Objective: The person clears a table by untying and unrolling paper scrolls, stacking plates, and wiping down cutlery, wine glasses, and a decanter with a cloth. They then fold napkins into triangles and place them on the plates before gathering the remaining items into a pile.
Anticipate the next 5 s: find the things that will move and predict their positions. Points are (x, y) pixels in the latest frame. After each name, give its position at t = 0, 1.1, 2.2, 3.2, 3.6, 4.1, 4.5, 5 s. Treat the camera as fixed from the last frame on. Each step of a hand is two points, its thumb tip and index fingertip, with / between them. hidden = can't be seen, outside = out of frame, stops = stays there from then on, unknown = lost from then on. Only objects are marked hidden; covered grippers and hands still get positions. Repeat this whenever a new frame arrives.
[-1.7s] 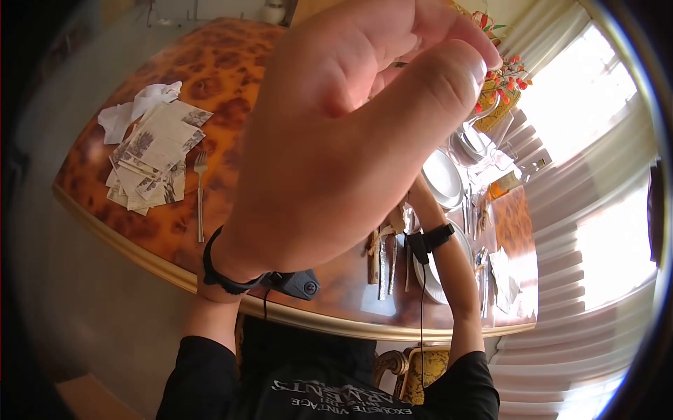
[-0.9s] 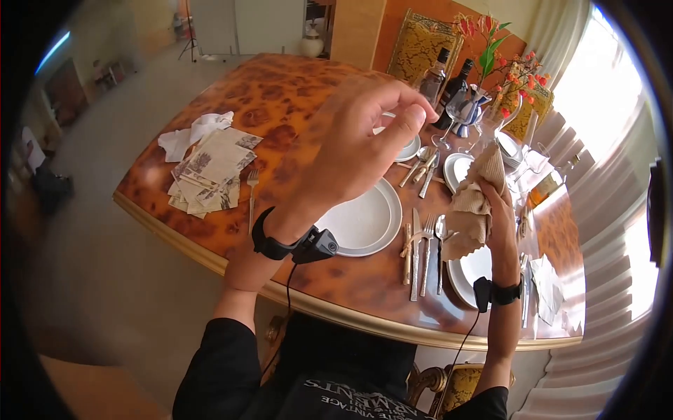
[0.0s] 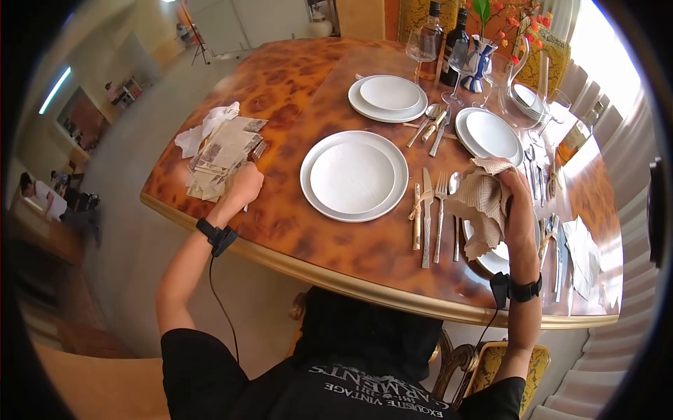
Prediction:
metal fork: (253, 168) (487, 99) (484, 99) (487, 98) (505, 98) (491, 110) (477, 108) (422, 73)
beige textured cloth: (482, 206) (525, 89) (495, 109) (491, 120) (508, 124) (490, 153) (478, 150) (465, 154)
left hand: (256, 171)/(250, 174) (474, 112)/(475, 130) (475, 109)/(476, 141) (474, 124)/(479, 140) (474, 131)/(479, 128) (480, 119)/(476, 115) (449, 83)/(447, 88) (376, 27)/(388, 56)
right hand: (503, 173)/(484, 161) (555, 91)/(534, 68) (539, 109)/(495, 81) (487, 112)/(477, 84) (519, 104)/(489, 94) (485, 124)/(476, 135) (470, 135)/(466, 136) (460, 147)/(455, 139)

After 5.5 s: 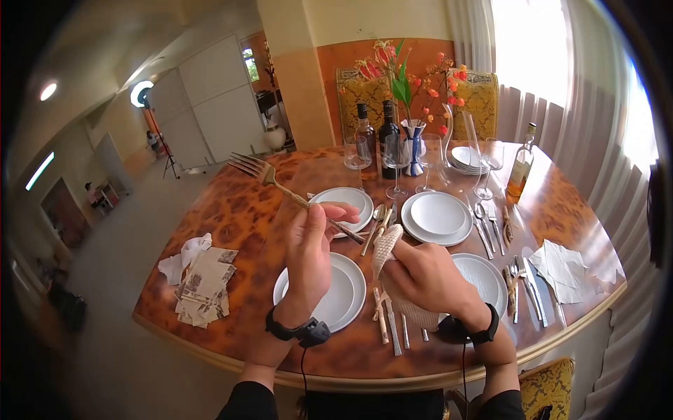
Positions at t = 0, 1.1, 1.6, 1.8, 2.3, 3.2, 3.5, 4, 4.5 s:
metal fork: (298, 198) (334, 229) (452, 210) (468, 238) (496, 219) (391, 222) (389, 224) (386, 223) (386, 230)
beige textured cloth: (393, 271) (379, 294) (469, 288) (487, 305) (506, 291) (412, 264) (408, 265) (402, 263) (407, 268)
left hand: (315, 206)/(343, 213) (337, 261)/(359, 247) (257, 241)/(263, 251) (266, 250)/(270, 257) (261, 256)/(266, 266) stops
right hand: (385, 264)/(399, 260) (365, 285)/(368, 280) (461, 232)/(458, 239) (480, 258)/(474, 267) (505, 240)/(502, 253) (393, 231)/(395, 239) (389, 232)/(393, 240) (380, 233)/(383, 240) (386, 239)/(395, 246)

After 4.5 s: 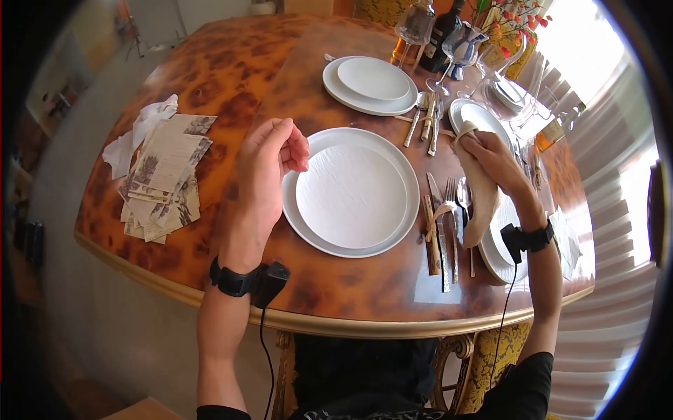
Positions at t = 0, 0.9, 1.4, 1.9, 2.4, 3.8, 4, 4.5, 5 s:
metal fork: (455, 126) (443, 123) (442, 137) (439, 129) (439, 129) (495, 148) (503, 154) (553, 169) (553, 169)
beige textured cloth: (476, 184) (463, 197) (474, 181) (475, 174) (510, 205) (522, 216) stops
left hand: (287, 120)/(294, 139) (294, 124)/(302, 145) (294, 124)/(299, 146) (288, 122)/(295, 143) (295, 123)/(303, 144) (443, 131)/(433, 123) (442, 132)/(430, 124) (444, 126)/(432, 119) (412, 134)/(401, 138)
right hand: (464, 139)/(462, 150) (441, 167)/(435, 159) (458, 149)/(456, 148) (469, 136)/(460, 141) (526, 160)/(512, 151) (539, 180)/(531, 177) stops

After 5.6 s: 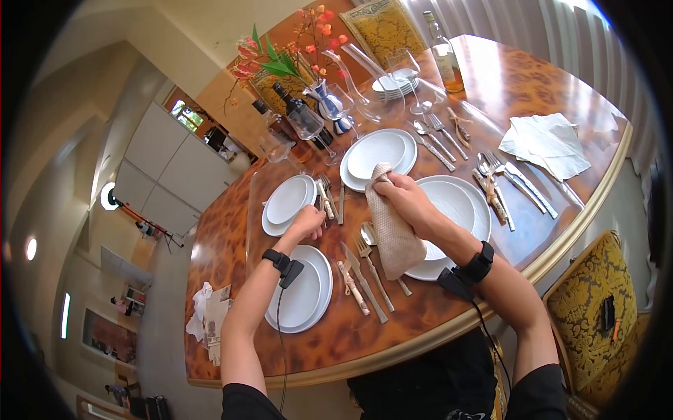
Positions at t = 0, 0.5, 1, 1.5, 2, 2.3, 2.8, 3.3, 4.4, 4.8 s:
beige textured cloth: (392, 225) (392, 227) (393, 226) (393, 226) (392, 225) (390, 226) (382, 219) (355, 192) (342, 219) (345, 219)
left hand: (322, 214)/(321, 228) (325, 219)/(323, 231) (329, 212)/(326, 224) (318, 216)/(322, 228) (326, 205)/(326, 218) (329, 207)/(330, 217) (344, 187)/(346, 194) (345, 193)/(359, 187) (180, 244)/(185, 245) (183, 250)/(187, 256)
right hand: (374, 186)/(371, 192) (373, 187)/(369, 196) (373, 189)/(369, 195) (374, 187)/(369, 195) (374, 189)/(370, 194) (374, 187)/(371, 194) (381, 175)/(371, 171) (350, 212)/(341, 177) (341, 192)/(341, 206) (343, 190)/(339, 200)

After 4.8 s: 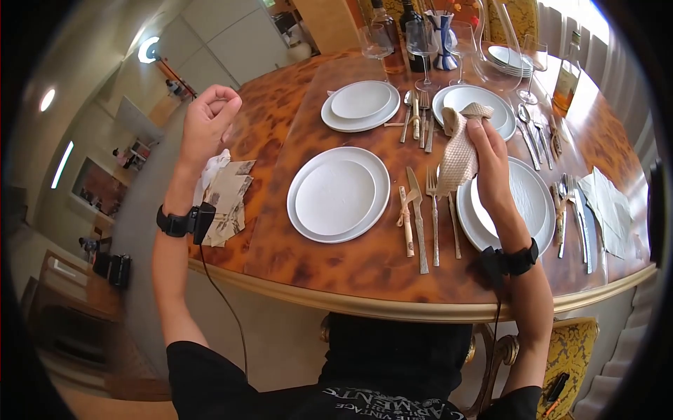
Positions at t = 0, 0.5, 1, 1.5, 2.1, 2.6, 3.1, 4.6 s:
beige textured cloth: (460, 150) (443, 155) (425, 139) (220, 108) (274, 160) stops
white paper napkin: (606, 210) (606, 210) (606, 210) (606, 210) (607, 207) (581, 91) (419, 150) (513, 229)
left hand: (238, 96)/(238, 105) (349, 171)/(341, 129) (413, 149)/(435, 107) (228, 109)/(230, 100) (172, 92)/(182, 77) (382, 82)/(386, 63) (404, 121)/(409, 97) (444, 192)/(481, 190)
right hand: (474, 121)/(459, 128) (451, 135)/(441, 131) (469, 131)/(435, 131) (473, 125)/(443, 131) (623, 218)/(631, 214) (575, 101)/(575, 94) (414, 103)/(417, 77) (582, 217)/(559, 221)

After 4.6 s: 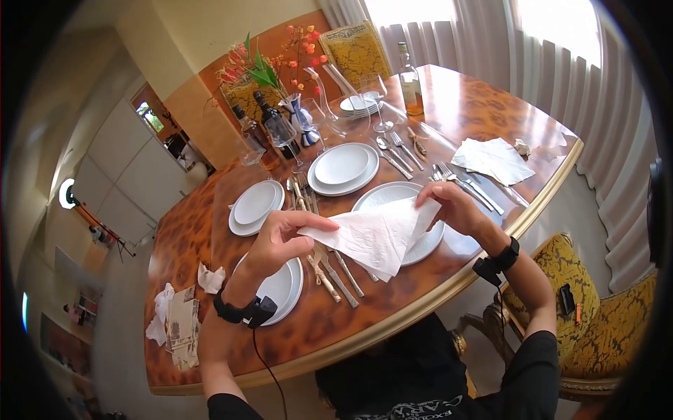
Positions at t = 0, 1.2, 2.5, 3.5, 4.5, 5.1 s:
white paper napkin: (376, 235) (397, 221) stops
white paper napkin: (493, 160) (487, 158) (314, 268) (249, 308) (234, 287) (246, 297)
left hand: (308, 241)/(332, 227) (355, 197)/(354, 198) (281, 275)/(308, 265) (220, 304)/(225, 292) (200, 296)/(202, 284) (196, 295)/(209, 294)
right hand: (436, 187)/(421, 204) (493, 174)/(501, 173) (342, 197)/(344, 211) (284, 300)/(286, 295) (274, 255)/(268, 255) (272, 244)/(277, 264)

